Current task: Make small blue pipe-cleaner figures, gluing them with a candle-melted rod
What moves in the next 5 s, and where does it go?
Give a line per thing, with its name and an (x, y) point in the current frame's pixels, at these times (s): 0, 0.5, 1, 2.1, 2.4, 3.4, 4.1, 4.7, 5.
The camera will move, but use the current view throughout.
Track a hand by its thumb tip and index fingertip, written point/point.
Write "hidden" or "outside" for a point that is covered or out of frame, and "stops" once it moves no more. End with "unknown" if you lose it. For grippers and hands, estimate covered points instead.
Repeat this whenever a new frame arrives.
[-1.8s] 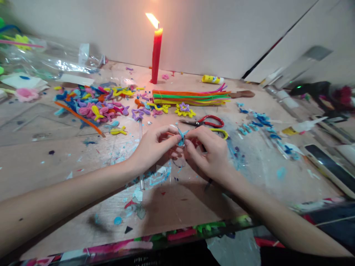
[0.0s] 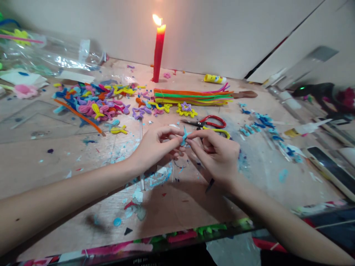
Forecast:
left hand: (187, 139)/(185, 136) (183, 143)/(185, 137) (185, 139)/(187, 136) (191, 141)/(188, 138) (194, 142)/(187, 140) (191, 141)/(188, 145) (192, 140)/(187, 146) (189, 138)/(186, 140) (192, 141)/(186, 140)
right hand: (190, 141)/(189, 139) (189, 144)/(188, 142) (190, 141)/(191, 146) (190, 140)/(192, 145) (189, 139)/(191, 144) (188, 142)/(192, 146) (191, 141)/(193, 147) (191, 142)/(188, 143) (190, 143)/(189, 145)

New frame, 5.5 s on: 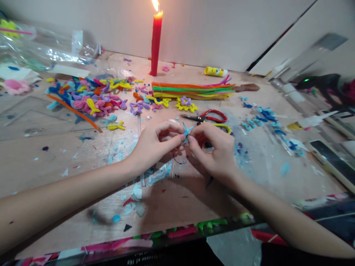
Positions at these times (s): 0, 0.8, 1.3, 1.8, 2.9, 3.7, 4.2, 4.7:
small light-blue pipe-cleaner figure: (186, 132) (182, 137) (184, 135) (184, 133) (145, 76) (149, 92) (142, 84) (113, 29)
left hand: (189, 136)/(185, 137) (179, 145)/(181, 142) (183, 139)/(184, 138) (184, 140)/(184, 136) (146, 79)/(144, 78) (149, 95)/(149, 95) (140, 92)/(141, 88) (116, 43)/(108, 33)
right hand: (192, 138)/(192, 143) (186, 143)/(186, 148) (189, 139)/(190, 145) (190, 138)/(191, 143) (189, 144)/(185, 145) (242, 126)/(233, 125) (288, 108)/(283, 107) (280, 113)/(274, 117)

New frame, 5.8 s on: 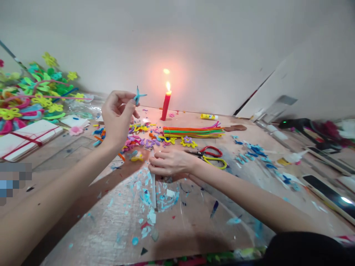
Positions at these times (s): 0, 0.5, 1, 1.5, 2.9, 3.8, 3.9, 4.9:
small light-blue pipe-cleaner figure: (138, 97) (139, 99) (139, 99) (143, 105) (165, 137) (165, 137) (164, 137) (165, 129)
long translucent glue rod: (154, 183) (156, 185) (188, 142) (186, 126) (187, 86) (189, 84) (189, 84) (203, 129)
left hand: (135, 101)/(134, 97) (141, 100)/(137, 100) (139, 101)/(137, 101) (140, 109)/(140, 106) (161, 137)/(162, 137) (161, 137)/(161, 136) (162, 137)/(161, 136) (162, 130)/(161, 129)
right hand: (155, 168)/(152, 167) (156, 168)/(150, 166) (167, 153)/(156, 152) (189, 122)/(183, 127) (180, 82)/(179, 85) (182, 81)/(180, 83) (182, 81)/(181, 83) (204, 127)/(199, 126)

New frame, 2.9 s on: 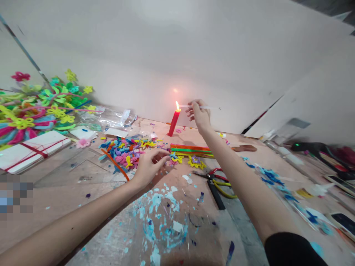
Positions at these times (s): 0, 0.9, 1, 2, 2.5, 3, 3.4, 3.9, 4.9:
small light-blue pipe-cleaner figure: (173, 157) (173, 156) (173, 156) (175, 150) (179, 151) (182, 153) stops
long translucent glue rod: (199, 107) (201, 105) (201, 105) (220, 158) (227, 164) (234, 171) (233, 173) (232, 176) (230, 179)
left hand: (170, 157)/(170, 156) (170, 157)/(169, 155) (170, 157)/(169, 155) (172, 151)/(171, 149) (175, 151)/(174, 150) (177, 153)/(178, 151) (178, 154)/(179, 151) stops
right hand: (191, 102)/(190, 105) (193, 101)/(191, 103) (194, 101)/(192, 103) (220, 154)/(214, 152) (222, 159)/(216, 156) (220, 163)/(215, 159) (218, 164)/(213, 161) (217, 164)/(211, 163) (214, 166)/(207, 166)

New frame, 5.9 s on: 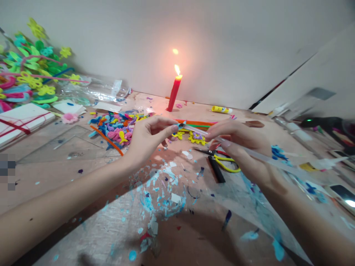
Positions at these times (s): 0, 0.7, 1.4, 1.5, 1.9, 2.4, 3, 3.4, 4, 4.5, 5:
small light-blue pipe-cleaner figure: (181, 126) (181, 127) (181, 127) (181, 127) (180, 128) (180, 130) (180, 130) (180, 130) (177, 128) (185, 133) (173, 110)
long translucent glue rod: (244, 151) (241, 157) (237, 162) (237, 162) (232, 166) (226, 180) (227, 183) (233, 183) (226, 156) (233, 168) (230, 168)
left hand: (179, 128)/(178, 125) (179, 129)/(178, 127) (180, 130)/(179, 130) (179, 130)/(178, 129) (179, 131)/(178, 130) (179, 134)/(177, 133) (178, 132)/(175, 132) (177, 131)/(175, 131) (174, 130)/(173, 129) (181, 133)/(179, 131) (167, 112)/(165, 110)
right hand: (217, 140)/(208, 140) (215, 146)/(205, 147) (215, 151)/(201, 150) (215, 151)/(201, 150) (214, 154)/(198, 151) (203, 159)/(199, 154) (206, 154)/(200, 151) (209, 150)/(204, 147) (218, 161)/(212, 153) (237, 164)/(223, 161) (201, 169)/(201, 172)

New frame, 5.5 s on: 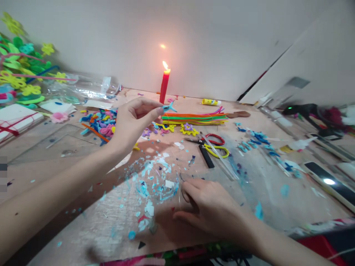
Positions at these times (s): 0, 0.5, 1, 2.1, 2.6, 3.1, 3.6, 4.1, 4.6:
small light-blue pipe-cleaner figure: (169, 108) (172, 107) (171, 108) (203, 61) (127, 7) (250, 166) (258, 261) (243, 243) (222, 200)
left hand: (162, 110)/(162, 109) (166, 111)/(165, 109) (165, 111)/(165, 109) (186, 68)/(188, 78) (126, 18)/(122, 27) (238, 154)/(232, 153) (255, 254)/(247, 243) (245, 245)/(233, 230) (217, 193)/(212, 189)
right hand: (179, 213)/(188, 203) (203, 190)/(203, 196) (226, 187)/(230, 193) (295, 137)/(282, 148) (318, 180)/(315, 192) (262, 149)/(240, 148) (183, 159)/(185, 183) (221, 93)/(220, 120) (237, 74)/(230, 103)

